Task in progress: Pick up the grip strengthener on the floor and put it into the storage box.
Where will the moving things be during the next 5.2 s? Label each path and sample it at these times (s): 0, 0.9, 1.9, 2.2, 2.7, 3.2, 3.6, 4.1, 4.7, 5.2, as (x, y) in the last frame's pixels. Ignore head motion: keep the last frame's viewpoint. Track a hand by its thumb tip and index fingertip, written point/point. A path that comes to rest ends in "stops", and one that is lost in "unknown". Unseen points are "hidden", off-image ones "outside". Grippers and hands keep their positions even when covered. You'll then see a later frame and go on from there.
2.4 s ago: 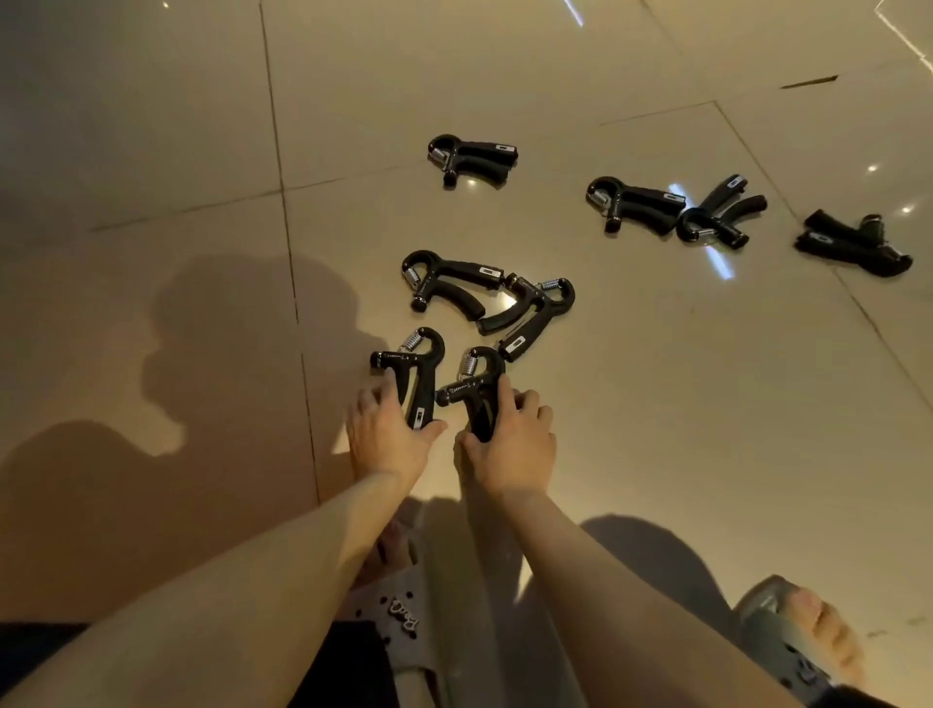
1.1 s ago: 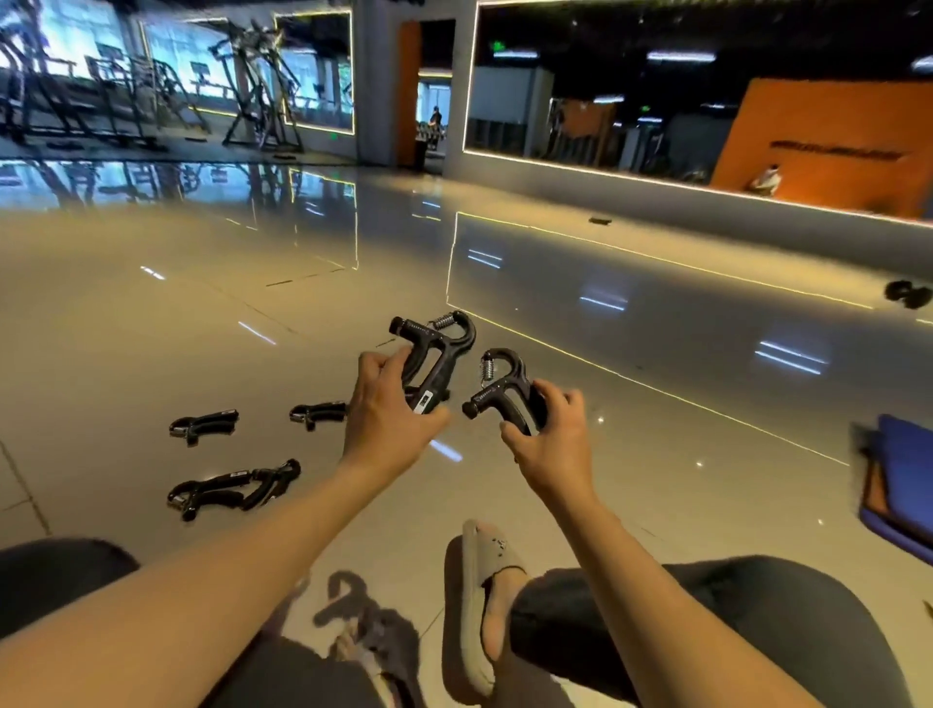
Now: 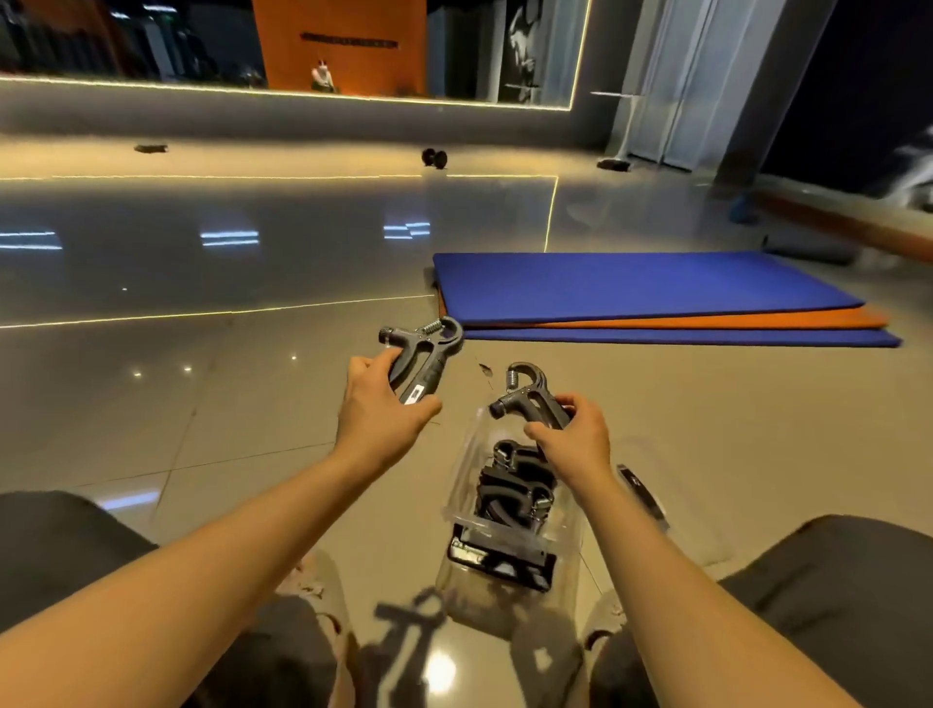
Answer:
black grip strengthener: (423, 358) (493, 337) (497, 348) (511, 350) (526, 355) (533, 370) (531, 363) (530, 362) (526, 405) (507, 467)
black grip strengthener: (531, 399) (526, 439) (520, 447) (528, 450) stops
left hand: (437, 395)/(405, 353) (496, 373)/(484, 345) (495, 384)/(488, 357) (509, 383)/(503, 353) (524, 396)/(519, 366) (515, 390)/(516, 391) (502, 378)/(507, 368) (503, 382)/(505, 366) (493, 439)/(483, 395) (463, 477)/(479, 413)
right hand: (524, 423)/(550, 397) (535, 448)/(539, 420) (534, 437)/(535, 430) (538, 360)/(526, 371) (550, 363)/(550, 370) (559, 386)/(558, 385) (565, 358)/(555, 384) (529, 388)/(547, 377) (522, 444)/(537, 410) (511, 506)/(519, 465)

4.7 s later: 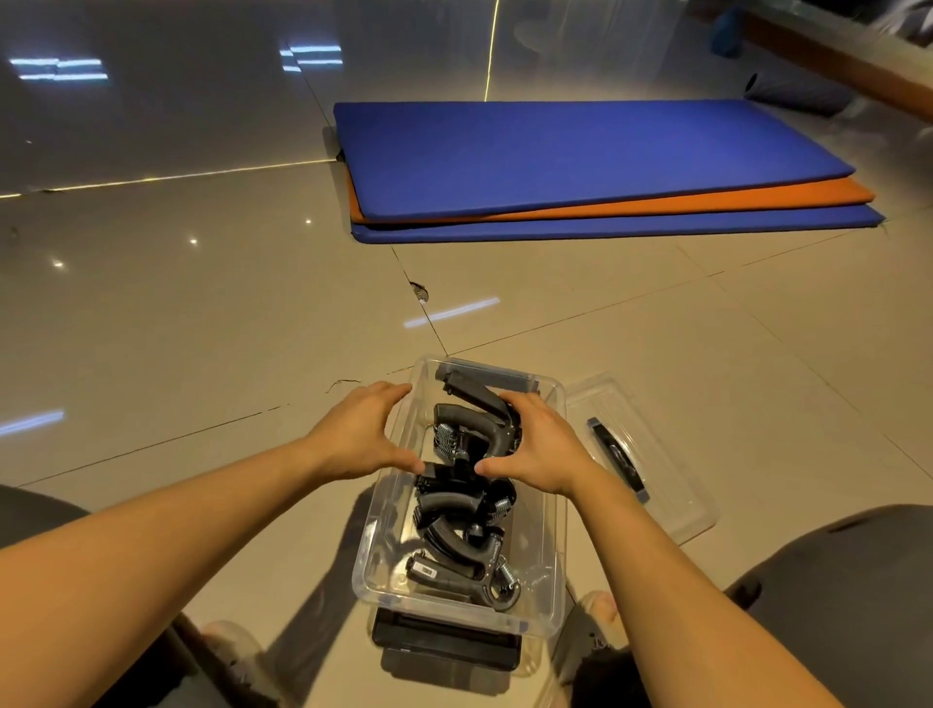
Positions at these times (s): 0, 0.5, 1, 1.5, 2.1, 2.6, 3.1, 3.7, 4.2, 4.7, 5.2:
black grip strengthener: (478, 419) (453, 491) (453, 489) (461, 492) stops
left hand: (429, 465)/(411, 380) (388, 524)/(408, 403) (388, 524)/(406, 404) (383, 529)/(393, 413) outside unknown
right hand: (474, 465)/(494, 396) (462, 532)/(470, 459) (466, 528)/(473, 451) (489, 443)/(499, 428) (28, 494)/(9, 486) outside outside outside outside outside outside

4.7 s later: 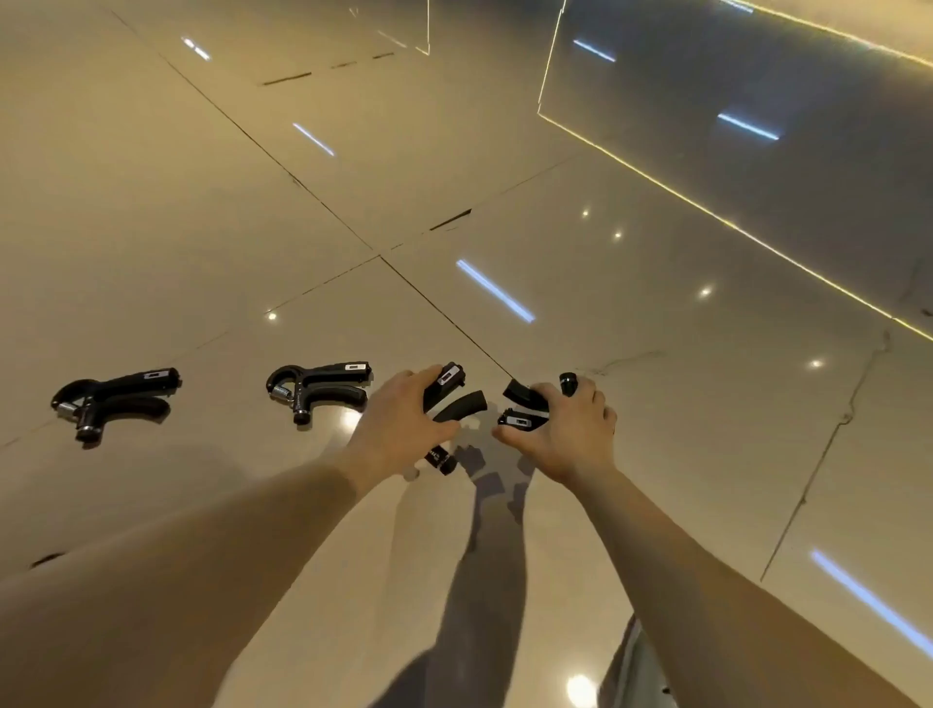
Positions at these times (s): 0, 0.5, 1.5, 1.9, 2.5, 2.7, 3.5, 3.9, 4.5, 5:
black grip strengthener: (442, 412) outside hidden hidden hidden hidden hidden hidden hidden hidden
black grip strengthener: (542, 404) outside hidden hidden hidden hidden hidden hidden hidden hidden
left hand: (459, 421)/(440, 361) outside/(746, 599) unknown
right hand: (495, 423)/(530, 390) outside unknown

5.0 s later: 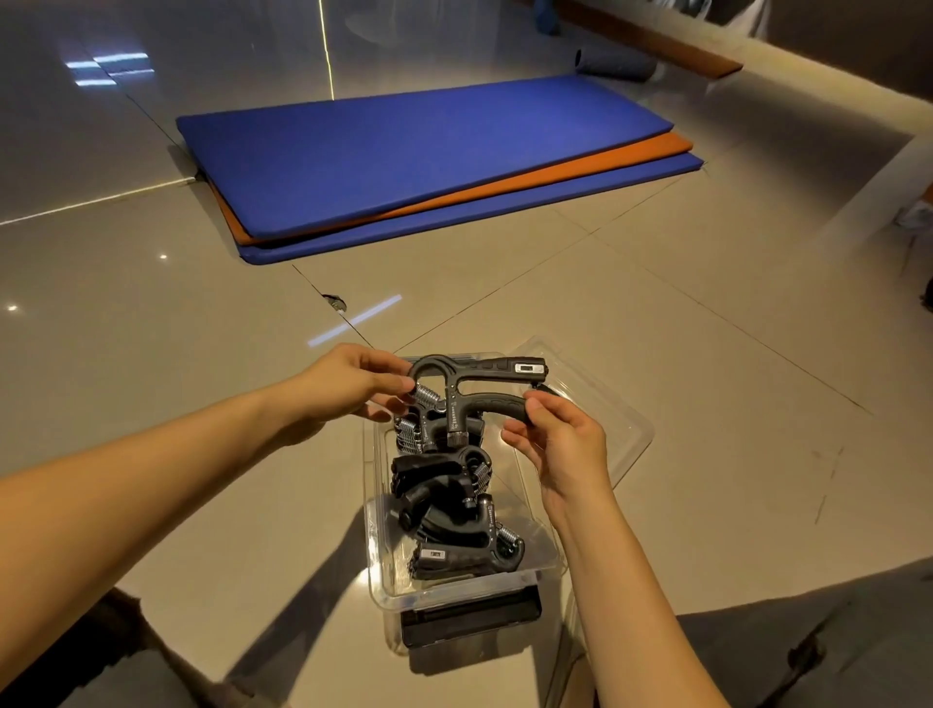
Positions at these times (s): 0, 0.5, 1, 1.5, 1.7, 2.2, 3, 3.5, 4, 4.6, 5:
black grip strengthener: (471, 391) (475, 394) (445, 387) (436, 412) (433, 414) (430, 415) (445, 429) stops
left hand: (409, 383)/(419, 379) (418, 362)/(425, 362) (391, 374)/(395, 380) (384, 480)/(370, 387) (383, 481)/(371, 386) (380, 481)/(368, 388) (203, 611)/(156, 545) unknown
right hand: (525, 405)/(522, 399) (533, 383)/(536, 365) (452, 397)/(465, 346) (447, 419)/(459, 393) (444, 421)/(454, 394) (445, 417)/(455, 389) (242, 485)/(259, 457) unknown

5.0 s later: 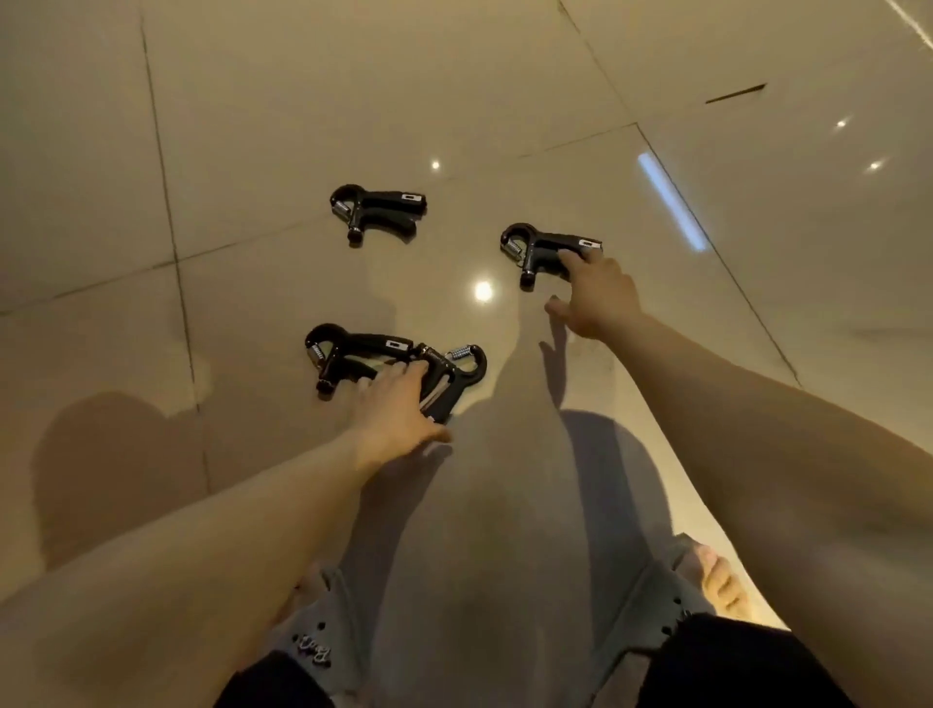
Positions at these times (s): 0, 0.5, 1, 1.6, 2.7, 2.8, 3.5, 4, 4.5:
black grip strengthener: (449, 378) (449, 372) (473, 346) (712, 507) hidden hidden hidden hidden hidden
black grip strengthener: (545, 253) (539, 251) (564, 289) outside hidden hidden hidden hidden hidden
left hand: (459, 434)/(424, 364) (447, 410)/(425, 358) (472, 392)/(450, 338) (701, 644)/(654, 482) unknown
right hand: (550, 304)/(563, 255) (552, 286)/(569, 252) (572, 310)/(593, 305) outside unknown

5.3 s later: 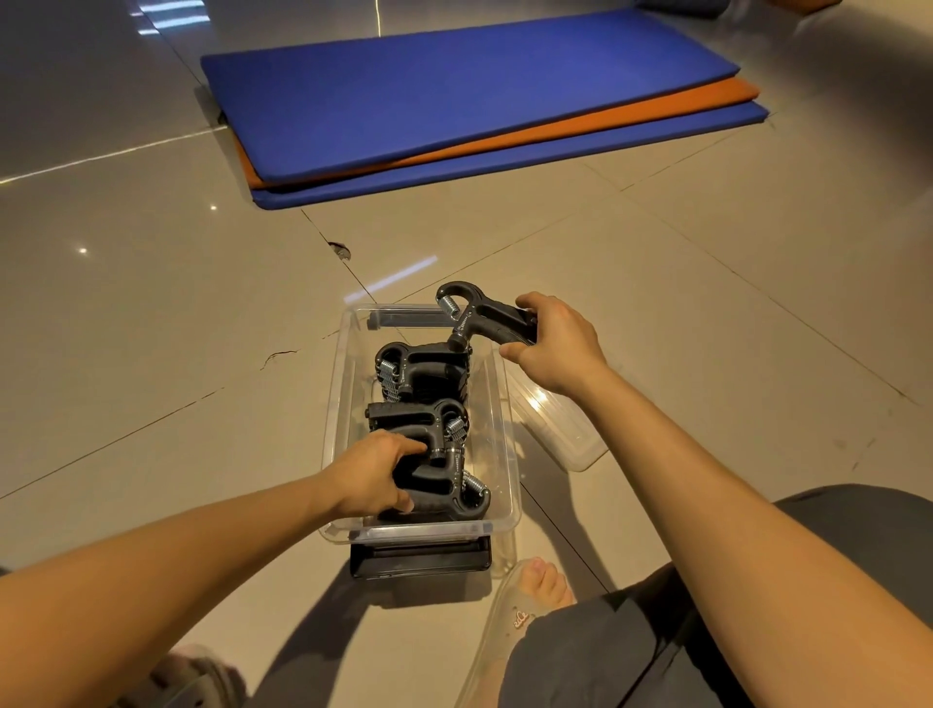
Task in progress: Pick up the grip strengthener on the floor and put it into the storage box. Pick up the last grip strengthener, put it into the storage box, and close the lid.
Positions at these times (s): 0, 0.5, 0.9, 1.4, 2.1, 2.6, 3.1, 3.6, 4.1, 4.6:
black grip strengthener: (483, 315) (403, 325) (378, 316) (410, 331) (415, 321) (394, 376) (412, 422) (408, 420) (400, 435) (400, 435)
left hand: (414, 502)/(425, 438) (389, 350)/(393, 350) (354, 329)/(353, 311) (392, 352)/(399, 341) (374, 359)/(358, 283) (381, 396)/(369, 335) (353, 490)/(339, 381) (343, 493)/(342, 378) (334, 489)/(320, 375) outside
right hand: (498, 345)/(518, 298) (431, 350)/(444, 293) (407, 315)/(425, 275) (442, 291)/(447, 304) (486, 300)/(467, 285) (390, 416)/(397, 357) (420, 437)/(421, 387) (413, 437)/(415, 388) (382, 398)/(399, 348) outside/(40, 404)

